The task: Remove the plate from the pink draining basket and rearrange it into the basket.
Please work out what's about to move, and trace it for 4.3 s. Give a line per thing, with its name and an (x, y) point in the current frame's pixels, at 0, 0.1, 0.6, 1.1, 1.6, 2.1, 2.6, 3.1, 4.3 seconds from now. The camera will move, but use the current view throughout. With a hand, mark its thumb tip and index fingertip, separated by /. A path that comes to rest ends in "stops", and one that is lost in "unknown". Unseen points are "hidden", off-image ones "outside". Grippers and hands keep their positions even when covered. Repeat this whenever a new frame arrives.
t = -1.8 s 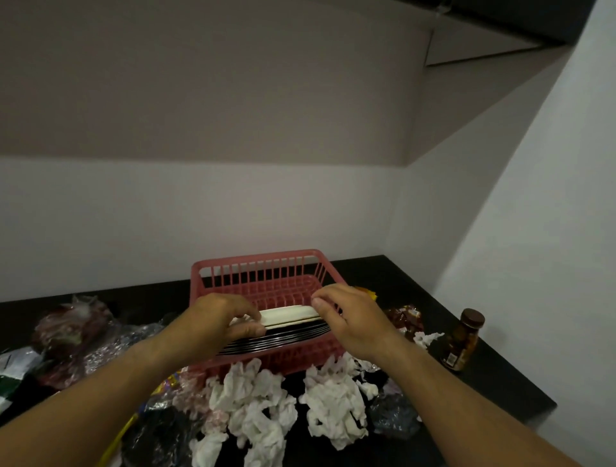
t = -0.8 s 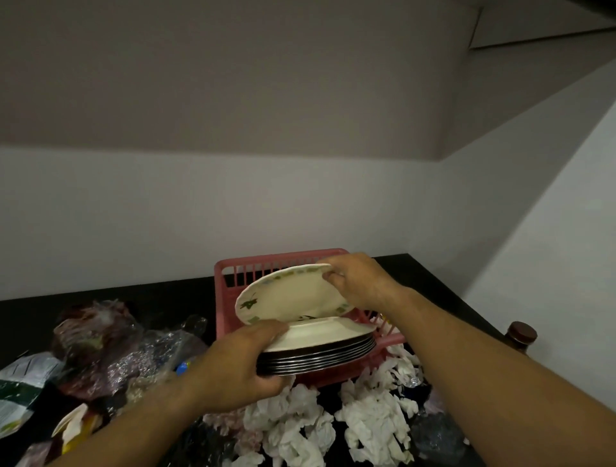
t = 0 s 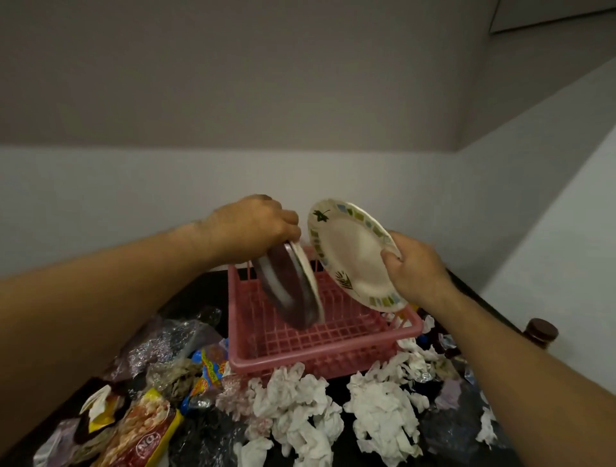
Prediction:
white plate with leaf pattern: (354, 255) (354, 259) (353, 267) (359, 275) (371, 269) (375, 279) (375, 265) stops
white plate with leaf pattern: (308, 279) (288, 291) (276, 305) (280, 299) (285, 300) (288, 299) (288, 297) (292, 285) (344, 280)
steel plate: hidden hidden hidden hidden hidden hidden hidden (270, 311) (279, 297)
steel plate: (283, 287) (268, 296) (252, 316) (254, 319) stops
left hand: (277, 251)/(295, 241) (271, 251)/(285, 251) (250, 273)/(280, 256) (265, 246)/(273, 237) (271, 246)/(271, 231) (272, 247)/(267, 227) (272, 254)/(286, 229) (272, 252)/(274, 233) (274, 252)/(269, 237)
right hand: (387, 248)/(371, 243) (383, 254)/(369, 242) (381, 264)/(372, 244) (384, 273)/(376, 254) (395, 270)/(387, 255) (399, 283)/(396, 267) (289, 288)/(288, 265) (314, 276)/(311, 262) (361, 282)/(378, 240)

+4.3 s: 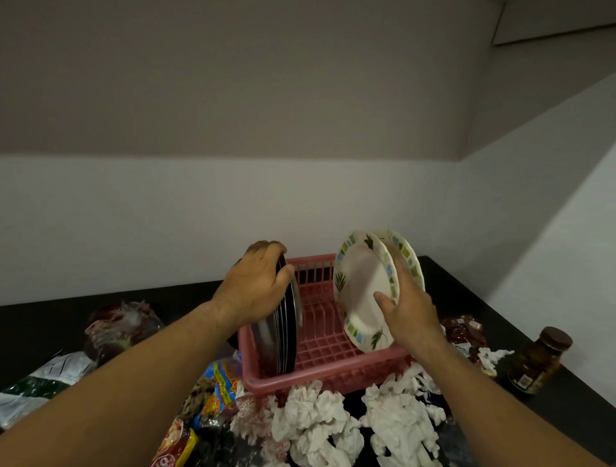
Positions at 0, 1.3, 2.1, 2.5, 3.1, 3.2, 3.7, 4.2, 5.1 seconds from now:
steel plate: (295, 308) (332, 256) (341, 299) (337, 299) (337, 256) stops
steel plate: hidden hidden (286, 316) (287, 317) (287, 314) (291, 313) (297, 288) (297, 222) (327, 297)
steel plate: (270, 332) (262, 334) (262, 333) (261, 334) (259, 325) (261, 324) (260, 328) (255, 331) (260, 331)
left hand: (290, 263)/(283, 247) (276, 261)/(276, 247) (274, 261)/(273, 245) (273, 261)/(273, 244) (273, 254)/(278, 243) (275, 255)/(281, 242) (272, 262)/(270, 244) (265, 264)/(262, 243) (276, 263)/(272, 242)
right hand: (376, 292)/(392, 249) (361, 257)/(352, 228) (363, 306)/(361, 275) (360, 285)/(371, 257) (286, 290)/(280, 285) (293, 285)/(285, 281) (308, 255)/(305, 256) (317, 188)/(316, 185) (345, 275)/(345, 265)

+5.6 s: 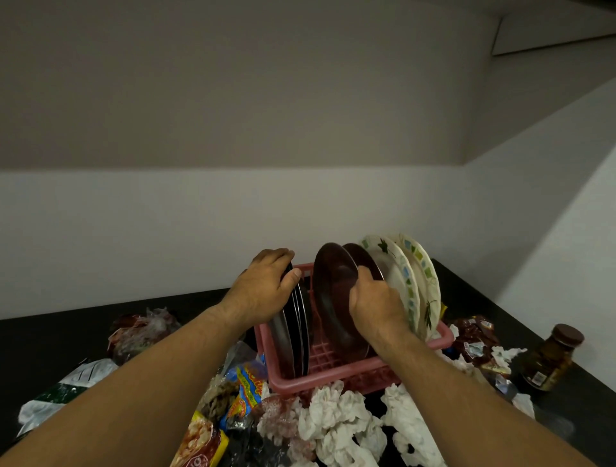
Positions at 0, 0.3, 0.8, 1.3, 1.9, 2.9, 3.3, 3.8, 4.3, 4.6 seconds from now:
steel plate: (338, 299) (340, 302) (328, 311) (335, 269) stops
steel plate: (305, 321) (305, 320) (301, 320) (297, 319) (296, 236) (309, 306) (317, 308) (317, 307) (319, 268) (319, 268)
left hand: (298, 267)/(291, 247) (298, 267)/(286, 244) (296, 268)/(295, 253) (291, 268)/(294, 255) (289, 270)/(294, 263) (288, 270)/(291, 258) (287, 270)/(290, 257) (288, 270)/(277, 244) (278, 266)/(284, 252) (278, 270)/(272, 249)
right hand: (357, 280)/(358, 268) (361, 285)/(364, 273) (331, 273)/(327, 253) (305, 292)/(300, 293) (319, 214)/(320, 203) (333, 295)/(329, 271) (333, 289)/(334, 251) (326, 289)/(332, 256) (293, 291)/(296, 282) (302, 299)/(299, 256)

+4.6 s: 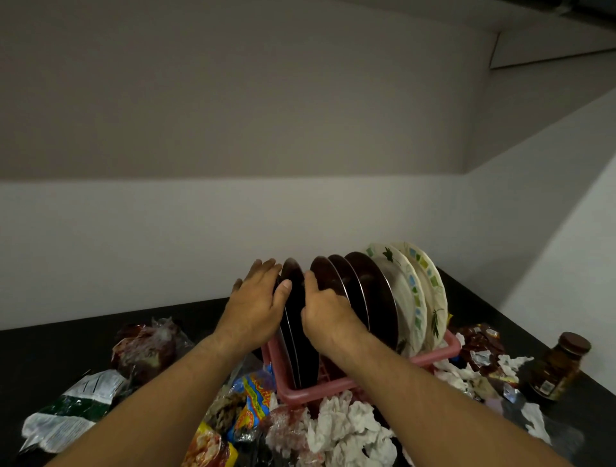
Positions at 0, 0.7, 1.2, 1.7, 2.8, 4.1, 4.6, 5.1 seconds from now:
steel plate: (302, 327) (309, 304) (316, 321) (323, 322) (317, 288) stops
steel plate: hidden (290, 332) (291, 335) (295, 331) (283, 291) (297, 301) (302, 317) (298, 315)
steel plate: (287, 347) (281, 337) (279, 340) (284, 334) (269, 301) (257, 292) (261, 295) (264, 299)
left hand: (287, 279)/(280, 258) (278, 277)/(271, 259) (278, 278)/(264, 264) (280, 276)/(278, 294) (286, 209)/(274, 241) (259, 194)/(259, 232) (263, 197)/(263, 235) (270, 199)/(269, 237)
right hand: (310, 308)/(307, 264) (323, 293)/(320, 249) (328, 302)/(325, 262) (318, 297)/(324, 261) (270, 291)/(289, 250) (300, 265)/(307, 267) (313, 291)/(313, 292) (318, 314)/(317, 310)

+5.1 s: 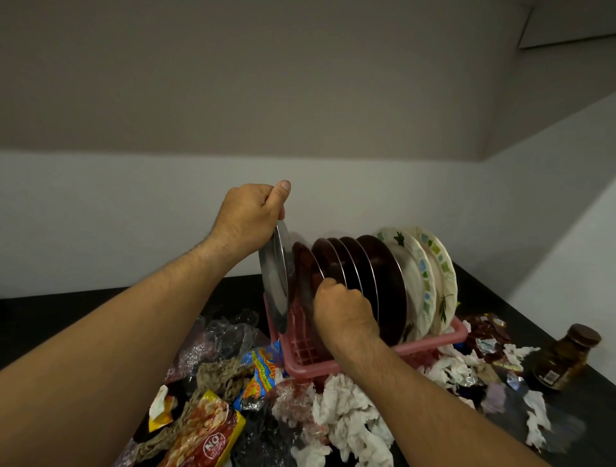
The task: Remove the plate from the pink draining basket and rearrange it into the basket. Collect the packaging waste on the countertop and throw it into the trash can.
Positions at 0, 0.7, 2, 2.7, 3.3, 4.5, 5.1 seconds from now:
steel plate: (307, 294) (315, 296) (324, 288) stops
steel plate: (276, 275) (287, 275) (307, 308) (307, 309) (307, 311) (325, 301) (325, 301)
left hand: (285, 175)/(282, 214) (298, 177)/(293, 215) (326, 241)/(314, 266) (318, 249)/(316, 256) (317, 255)/(317, 251) (538, 375)/(522, 354) (525, 301)/(514, 291)
right hand: (327, 294)/(326, 290) (339, 302)/(330, 247) (309, 321)/(315, 277) (312, 319)/(315, 277) (312, 319)/(322, 280) (546, 388)/(531, 372) (540, 309)/(525, 295)

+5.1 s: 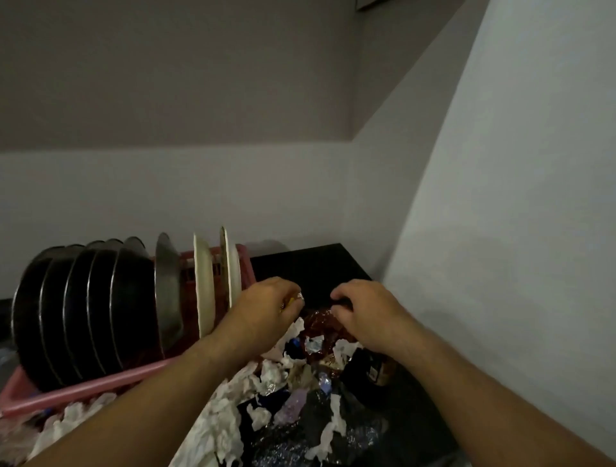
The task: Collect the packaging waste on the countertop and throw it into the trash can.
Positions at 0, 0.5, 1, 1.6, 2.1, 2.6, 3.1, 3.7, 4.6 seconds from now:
yellow snack wrapper: (290, 300) (299, 296) (304, 287) (306, 268) (300, 282) (299, 287) (297, 291) (296, 293) (314, 295)
dark red snack wrapper: (321, 334) (321, 334) (339, 322) (331, 334) (327, 329) (328, 308) (326, 286) (342, 282) (346, 284)
left hand: (304, 297)/(305, 286) (307, 307)/(291, 281) (312, 291)/(302, 275) (312, 277)/(314, 245) (304, 276)/(313, 280) (320, 280)/(309, 284) (314, 293)/(307, 282) (312, 288)/(307, 280) (335, 309)/(322, 289)
right hand: (329, 304)/(325, 288) (342, 300)/(338, 280) (343, 307)/(337, 284) (337, 341)/(315, 304) (325, 319)/(304, 296) (319, 290)/(325, 285) (330, 289)/(327, 281) (325, 270)/(331, 278) (335, 287)/(332, 263)

